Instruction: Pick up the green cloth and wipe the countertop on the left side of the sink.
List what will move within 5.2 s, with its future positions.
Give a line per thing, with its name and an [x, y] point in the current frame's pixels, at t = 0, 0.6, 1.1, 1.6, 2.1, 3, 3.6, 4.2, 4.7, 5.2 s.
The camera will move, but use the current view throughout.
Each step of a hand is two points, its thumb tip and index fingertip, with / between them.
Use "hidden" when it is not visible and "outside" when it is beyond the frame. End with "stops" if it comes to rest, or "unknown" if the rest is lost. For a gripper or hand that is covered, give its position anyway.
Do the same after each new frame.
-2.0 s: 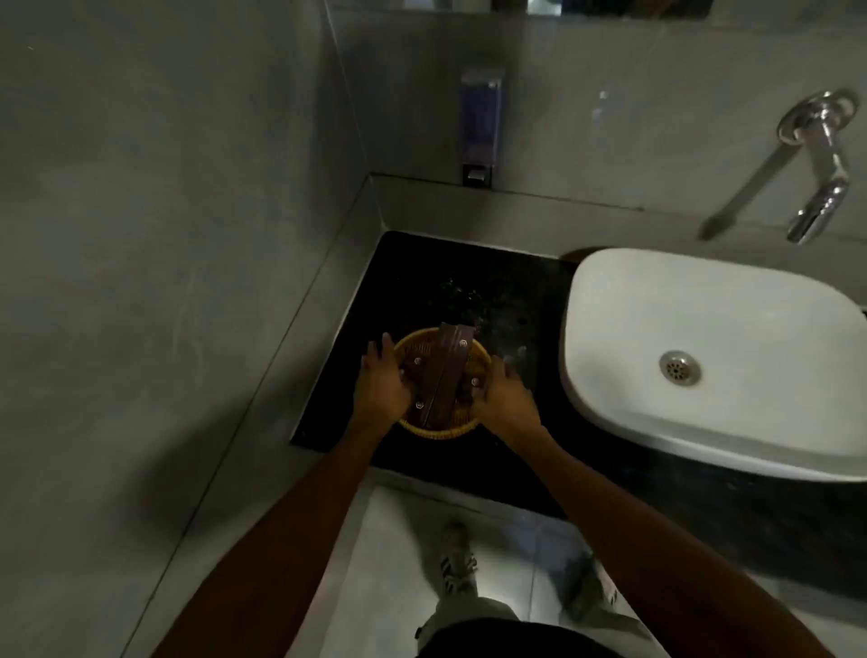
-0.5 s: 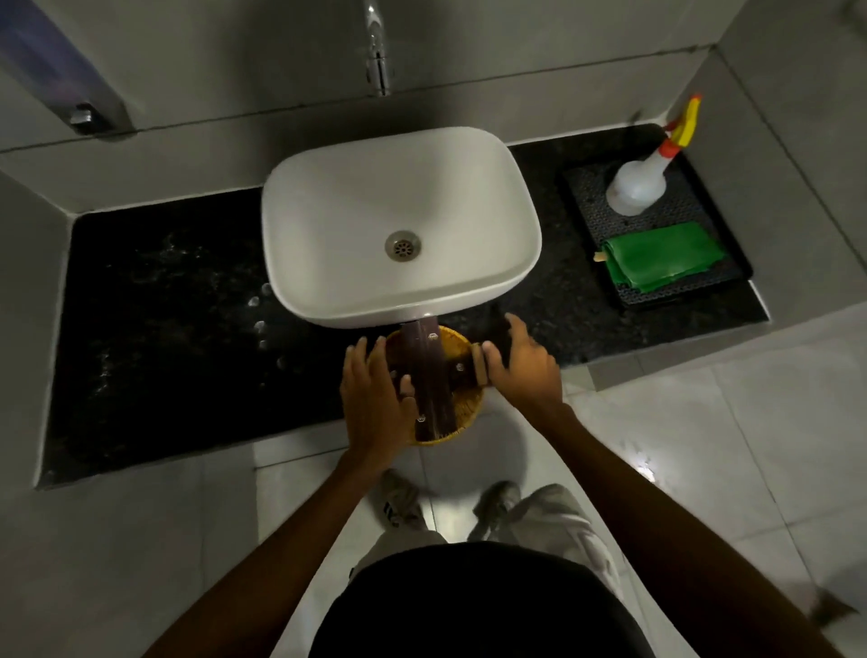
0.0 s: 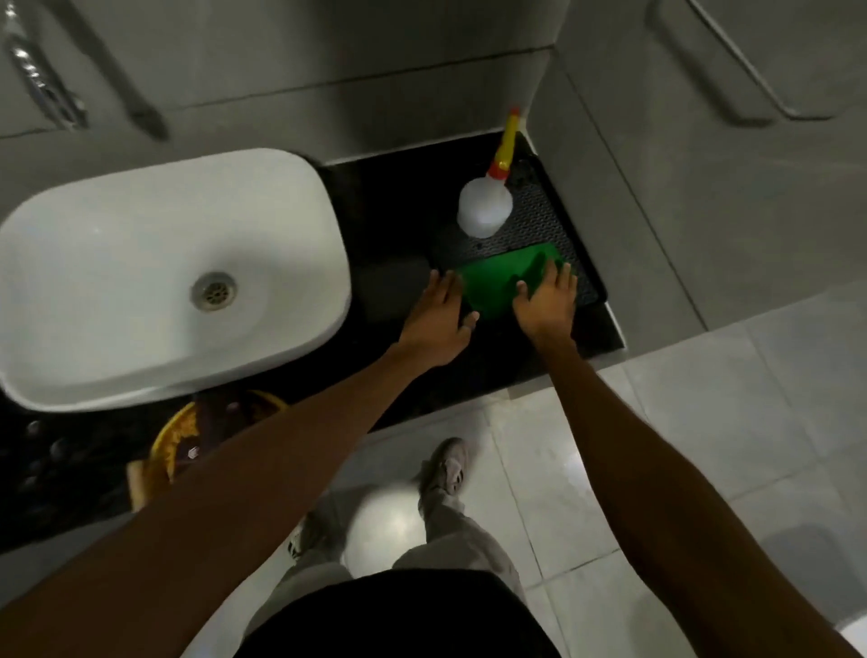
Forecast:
green cloth: [507, 278] [514, 236] [30, 281] outside outside outside [8, 431] outside outside outside
left hand: [472, 316]/[453, 279] [483, 251]/[479, 247] outside/[37, 303] outside outside outside outside outside outside outside
right hand: [522, 289]/[555, 264] [543, 212]/[525, 216] [101, 243]/[83, 234] outside outside outside [48, 417]/[53, 371] outside outside [9, 374]/[21, 335]

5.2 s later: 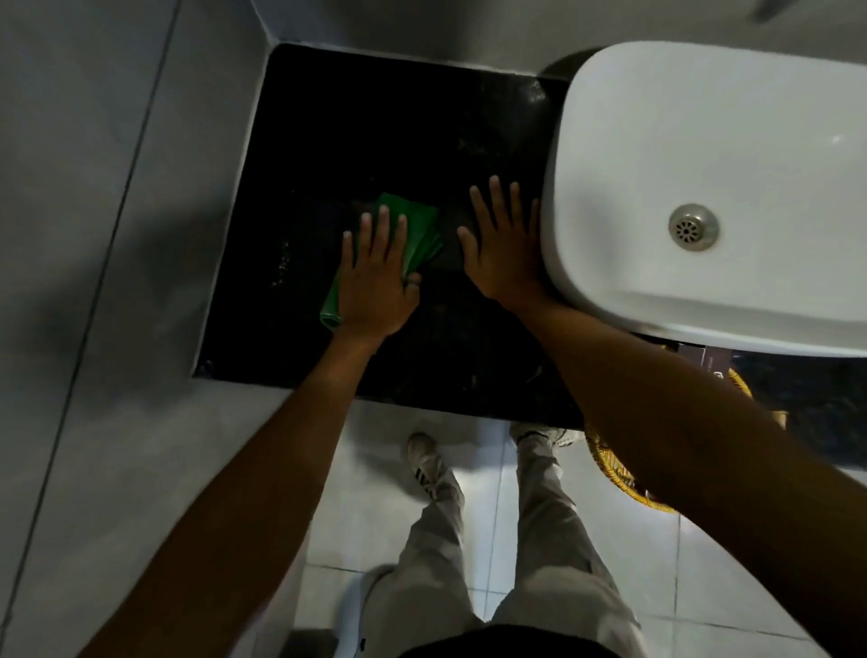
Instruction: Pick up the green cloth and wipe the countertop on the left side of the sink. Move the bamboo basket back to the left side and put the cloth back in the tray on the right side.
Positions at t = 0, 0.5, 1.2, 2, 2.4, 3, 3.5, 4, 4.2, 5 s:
round bamboo basket with brown boxes: [664, 441] [664, 441] [664, 441] [664, 441] [664, 441] [664, 441] [664, 441] [596, 434] [511, 439] [366, 283]
green cloth: [387, 258] [472, 356] [307, 189] [274, 264] [343, 118] [387, 138] [514, 200] [514, 200] [514, 200] [313, 48]
left hand: [405, 272]/[392, 217] [514, 366]/[502, 317] [368, 223]/[372, 187] [318, 293]/[309, 248] [375, 167]/[386, 116] [364, 180]/[363, 145] [463, 329]/[438, 288] [520, 418]/[517, 437] [421, 439]/[420, 454] [322, 157]/[309, 155]
right hand: [467, 231]/[481, 193] [460, 228]/[470, 183] [468, 225]/[479, 181] [467, 222]/[478, 181] [449, 184]/[464, 153] [408, 209]/[416, 165] [537, 341]/[543, 282] [651, 457]/[660, 472] [568, 454]/[583, 477] [453, 165]/[476, 166]

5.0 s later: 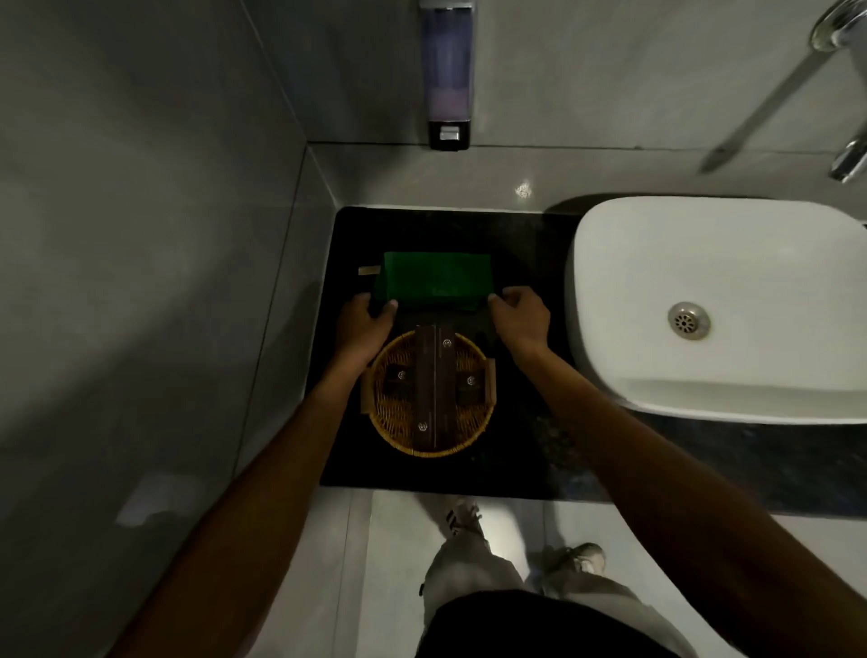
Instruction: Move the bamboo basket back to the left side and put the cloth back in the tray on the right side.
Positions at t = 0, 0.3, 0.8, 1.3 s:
green cloth: [435, 279] [443, 263] outside outside
left hand: [394, 303]/[380, 298] [428, 281]/[398, 276] [724, 327]/[730, 302] outside
right hand: [495, 299]/[510, 294] [461, 277]/[480, 281] [836, 302]/[839, 290] outside

